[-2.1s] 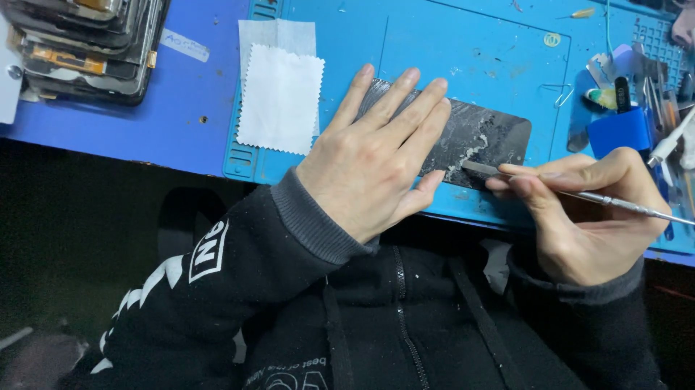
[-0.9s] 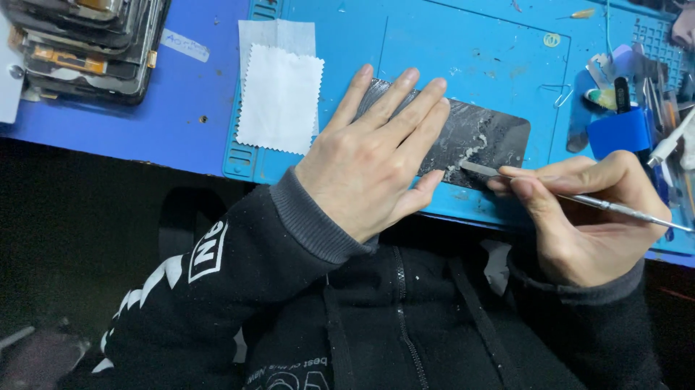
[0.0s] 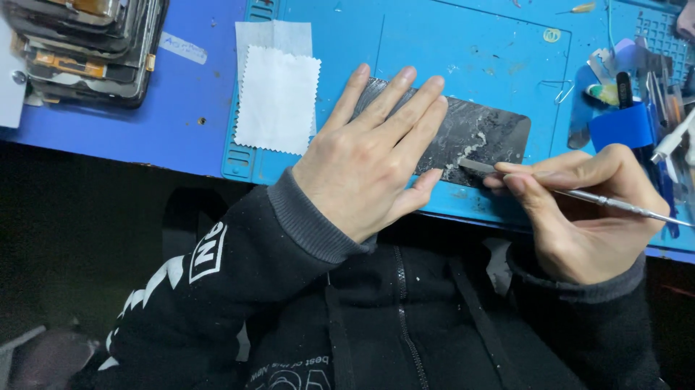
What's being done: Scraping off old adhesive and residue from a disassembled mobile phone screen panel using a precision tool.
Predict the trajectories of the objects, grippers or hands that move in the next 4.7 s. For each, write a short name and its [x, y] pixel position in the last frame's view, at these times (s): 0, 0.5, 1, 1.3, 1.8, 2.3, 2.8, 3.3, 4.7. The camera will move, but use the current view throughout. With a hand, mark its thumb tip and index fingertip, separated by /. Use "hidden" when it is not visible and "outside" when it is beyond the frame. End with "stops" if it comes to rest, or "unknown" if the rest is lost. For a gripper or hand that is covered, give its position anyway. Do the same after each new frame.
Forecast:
metal scraper with flat blade: [577, 194] [582, 196] [575, 196] [576, 191] [585, 192] [576, 196] [581, 199] [577, 202] [609, 186]
left hand: [434, 179]/[437, 99] [435, 178]/[437, 99] [435, 179]/[438, 99] [435, 178]/[439, 97] [436, 178]/[439, 100] [436, 178]/[438, 99] [435, 178]/[438, 98] [436, 177]/[439, 96] [448, 167]/[454, 86]

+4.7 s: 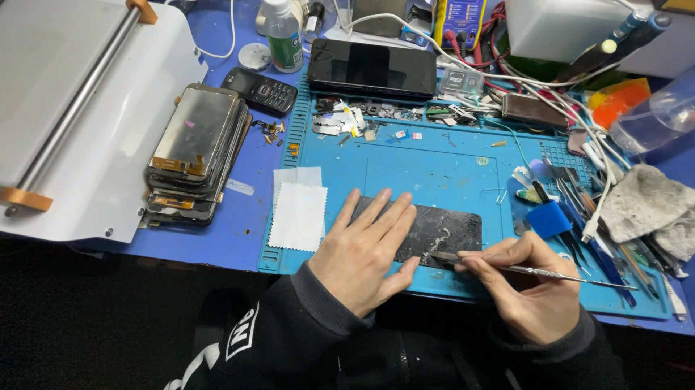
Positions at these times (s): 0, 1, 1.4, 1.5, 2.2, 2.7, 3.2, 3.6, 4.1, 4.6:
metal scraper with flat blade: [532, 271] [533, 271] [536, 269] [529, 269] [511, 269] [509, 275] [506, 276] [507, 280] [507, 282] [508, 287]
left hand: [415, 263]/[408, 208] [415, 264]/[408, 209] [411, 266]/[404, 212] [410, 268]/[402, 212] [409, 271]/[400, 216] stops

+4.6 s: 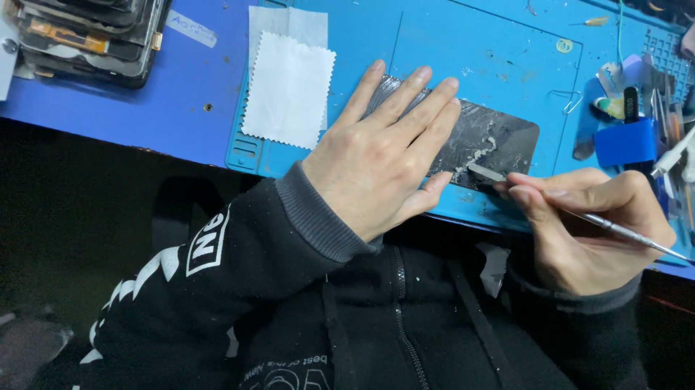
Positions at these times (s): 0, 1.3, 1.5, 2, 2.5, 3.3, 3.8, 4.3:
metal scraper with flat blade: [584, 216] [585, 215] [581, 216] [589, 213] [589, 209] [589, 210] [617, 201] [600, 209]
left hand: [442, 182]/[451, 100] [441, 182]/[451, 103] [441, 181]/[451, 101] [442, 182]/[452, 101] [443, 182]/[453, 102] [445, 181]/[457, 101] [453, 173]/[465, 91] [453, 175]/[462, 96]

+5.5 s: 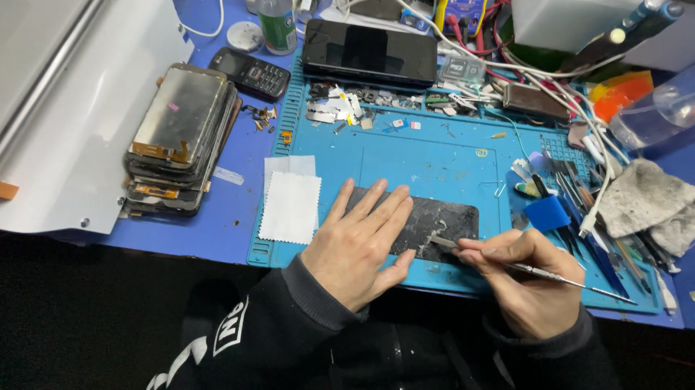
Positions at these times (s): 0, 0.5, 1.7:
metal scraper with flat blade: [531, 270] [520, 268] [510, 268]

